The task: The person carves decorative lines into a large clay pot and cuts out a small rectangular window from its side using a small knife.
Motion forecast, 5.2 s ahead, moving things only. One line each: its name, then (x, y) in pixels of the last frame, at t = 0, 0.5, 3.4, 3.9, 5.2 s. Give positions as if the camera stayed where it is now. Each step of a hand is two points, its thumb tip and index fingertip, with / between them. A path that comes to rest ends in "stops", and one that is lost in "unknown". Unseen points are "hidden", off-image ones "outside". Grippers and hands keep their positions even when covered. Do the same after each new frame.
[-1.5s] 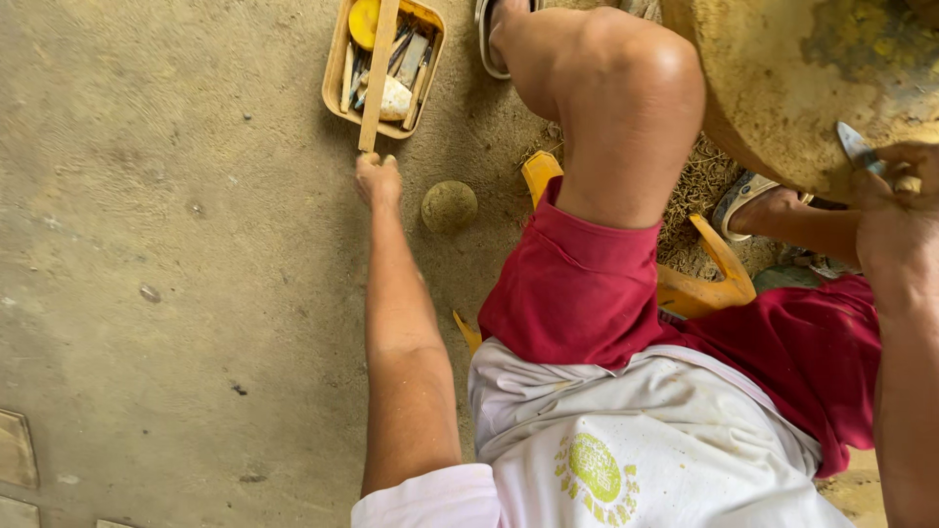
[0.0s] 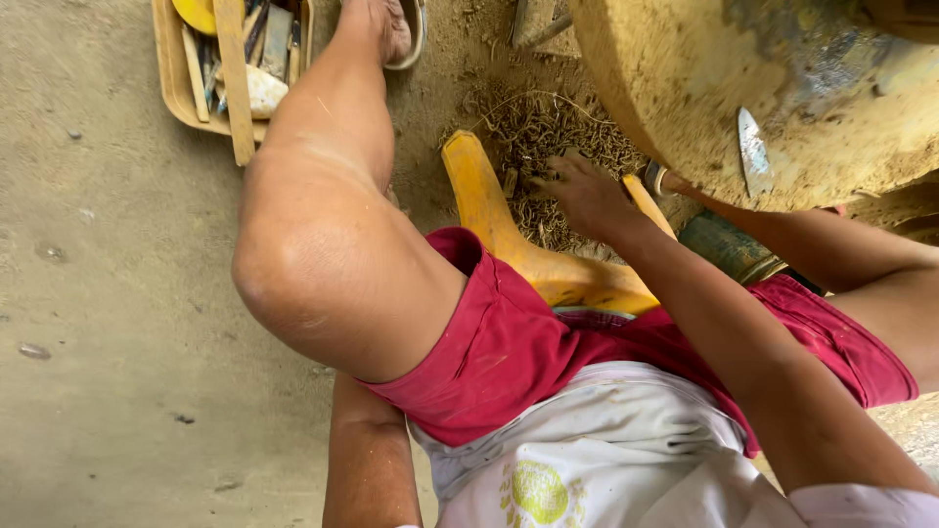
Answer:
left hand: (408, 237)/(345, 206) (379, 248)/(307, 216) (599, 96)/(586, 79) (588, 153)/(541, 89) (810, 370)/(784, 293)
right hand: (577, 201)/(540, 181) (587, 201)/(580, 185) (575, 182)/(571, 180) (574, 278)/(565, 276) (853, 297)/(878, 298)

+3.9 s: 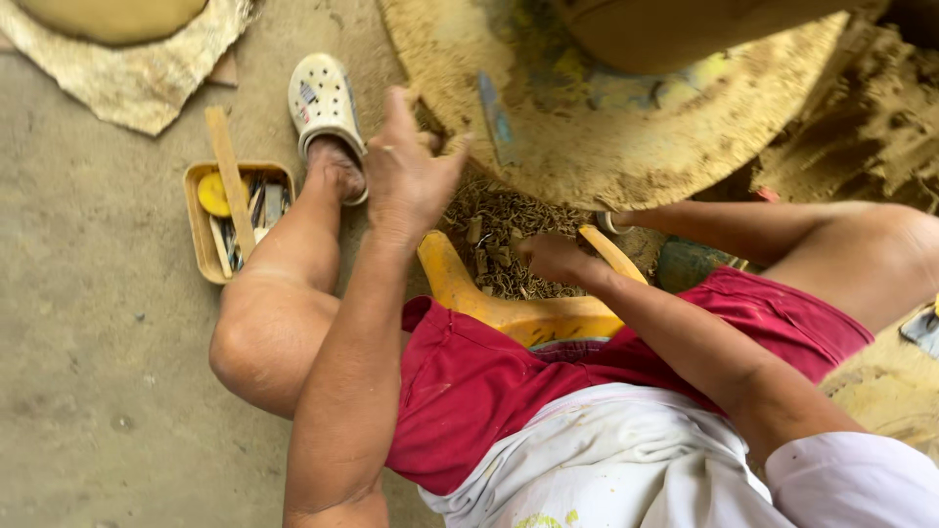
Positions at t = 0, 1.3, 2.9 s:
left hand: (469, 131)/(416, 95) (708, 252)/(671, 199) (267, 256)/(266, 257)
right hand: (532, 259)/(524, 259) (742, 191)/(760, 185) (748, 182)/(744, 173)

